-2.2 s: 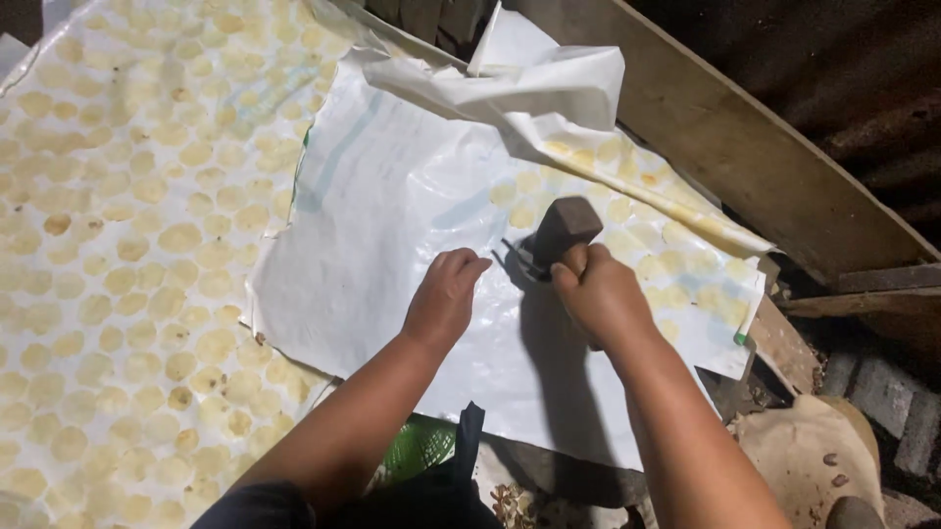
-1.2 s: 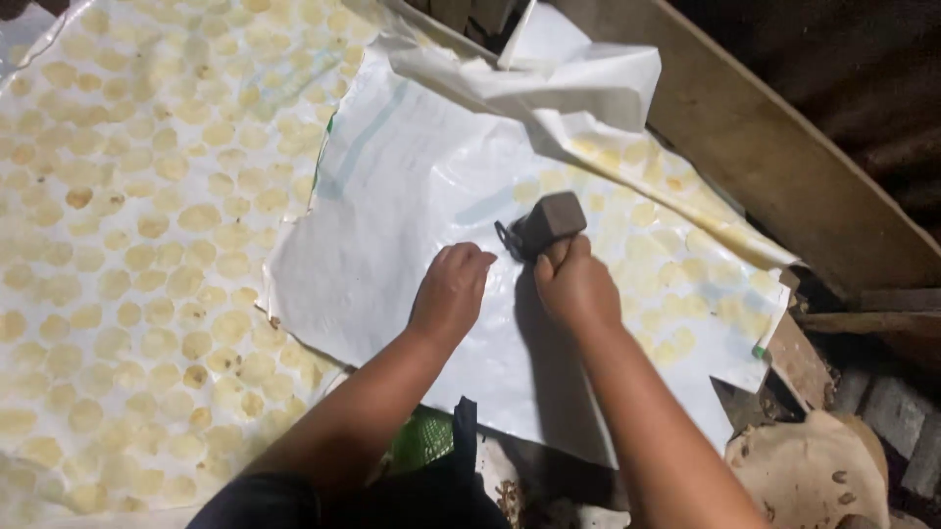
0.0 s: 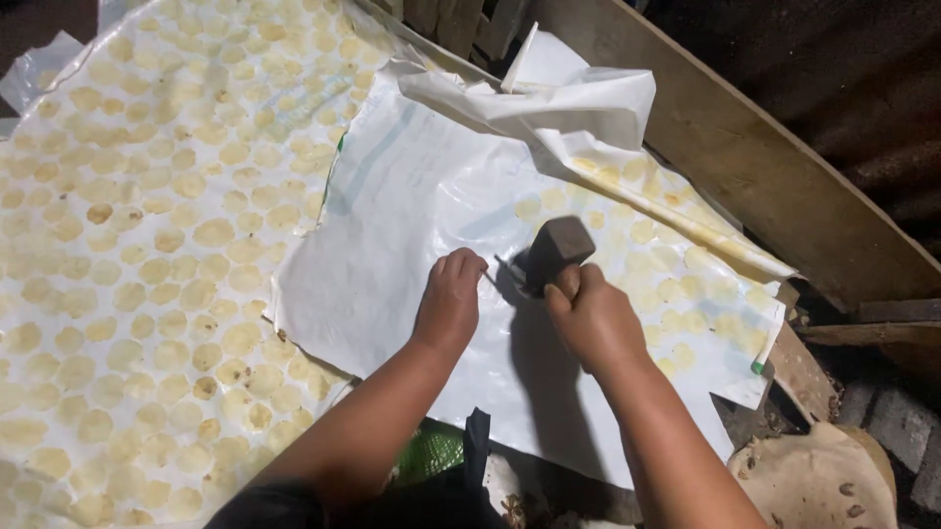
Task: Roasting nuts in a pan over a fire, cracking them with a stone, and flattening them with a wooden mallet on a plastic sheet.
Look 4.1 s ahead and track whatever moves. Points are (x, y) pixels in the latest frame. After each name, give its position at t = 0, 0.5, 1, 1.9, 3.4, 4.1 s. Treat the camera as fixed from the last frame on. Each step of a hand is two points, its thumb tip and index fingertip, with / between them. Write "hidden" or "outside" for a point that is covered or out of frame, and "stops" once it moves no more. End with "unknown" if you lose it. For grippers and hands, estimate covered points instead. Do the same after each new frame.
square-headed mallet with wooden handle: (559, 254) (611, 196) (528, 225) (652, 432) (665, 431) (697, 379)
left hand: (473, 272)/(486, 266) (488, 263)/(494, 219) (454, 261)/(465, 237) (497, 270)/(481, 220) (603, 284)/(595, 223) outside/(716, 475)
right hand: (547, 290)/(577, 292) (588, 241)/(620, 251) (521, 267)/(549, 266) (630, 465)/(659, 462) (632, 460)/(645, 439) outside

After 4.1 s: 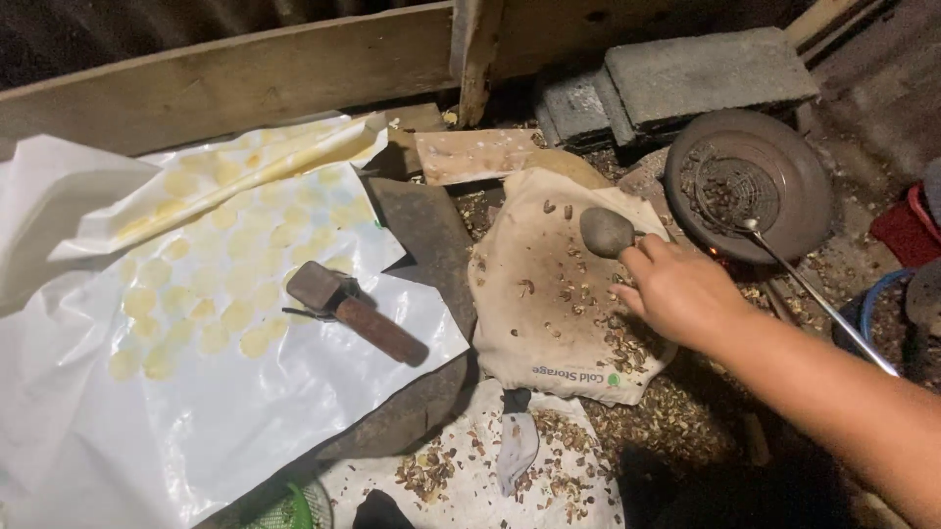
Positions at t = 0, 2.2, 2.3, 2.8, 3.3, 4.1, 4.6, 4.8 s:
round grey stone: (606, 232) (606, 232) (606, 232) (598, 236) (675, 266) (622, 310) stops
handful of roasted nuts: hidden hidden hidden (615, 311) (606, 313) (590, 316) (614, 314) (606, 327)
right hand: (616, 293)/(625, 270) (696, 204)/(700, 200) (708, 200)/(706, 203) (617, 258)/(610, 242) (683, 258)/(676, 233) (625, 317)/(625, 287) (627, 321)/(629, 288) (622, 328)/(621, 295)

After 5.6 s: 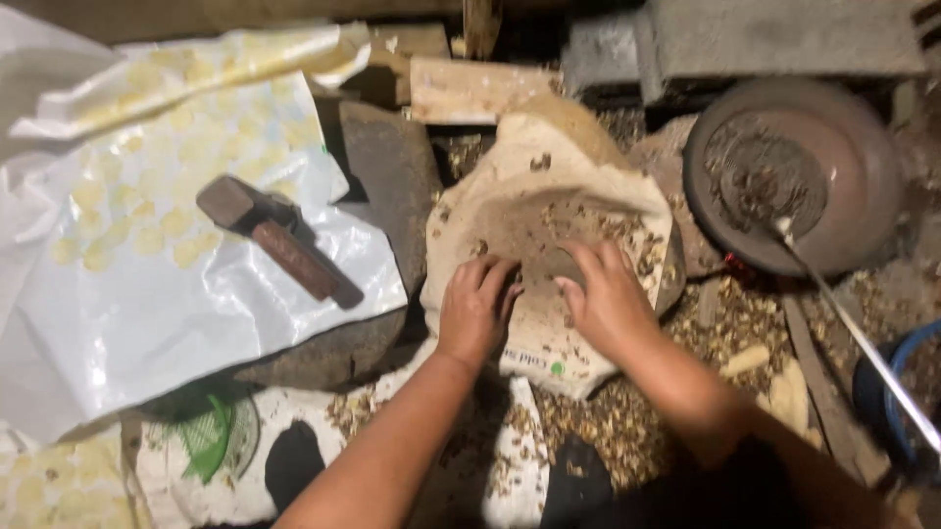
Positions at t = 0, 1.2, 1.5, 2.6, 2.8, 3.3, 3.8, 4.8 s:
round grey stone: (562, 264) (549, 260) (560, 273) (519, 273) (536, 263) (521, 259) (515, 258) (507, 260)
left hand: (519, 289)/(514, 268) (511, 282)/(507, 276) (526, 286)/(516, 277) (494, 290)/(493, 269) (493, 283)/(495, 266) (500, 280)/(487, 263) (497, 271)/(484, 258) (505, 302)/(475, 253)
right hand: (561, 278)/(565, 241) (547, 282)/(545, 250) (559, 290)/(551, 252) (521, 287)/(511, 253) (536, 280)/(536, 241) (525, 280)/(520, 244) (521, 280)/(512, 245) (509, 260)/(504, 243)

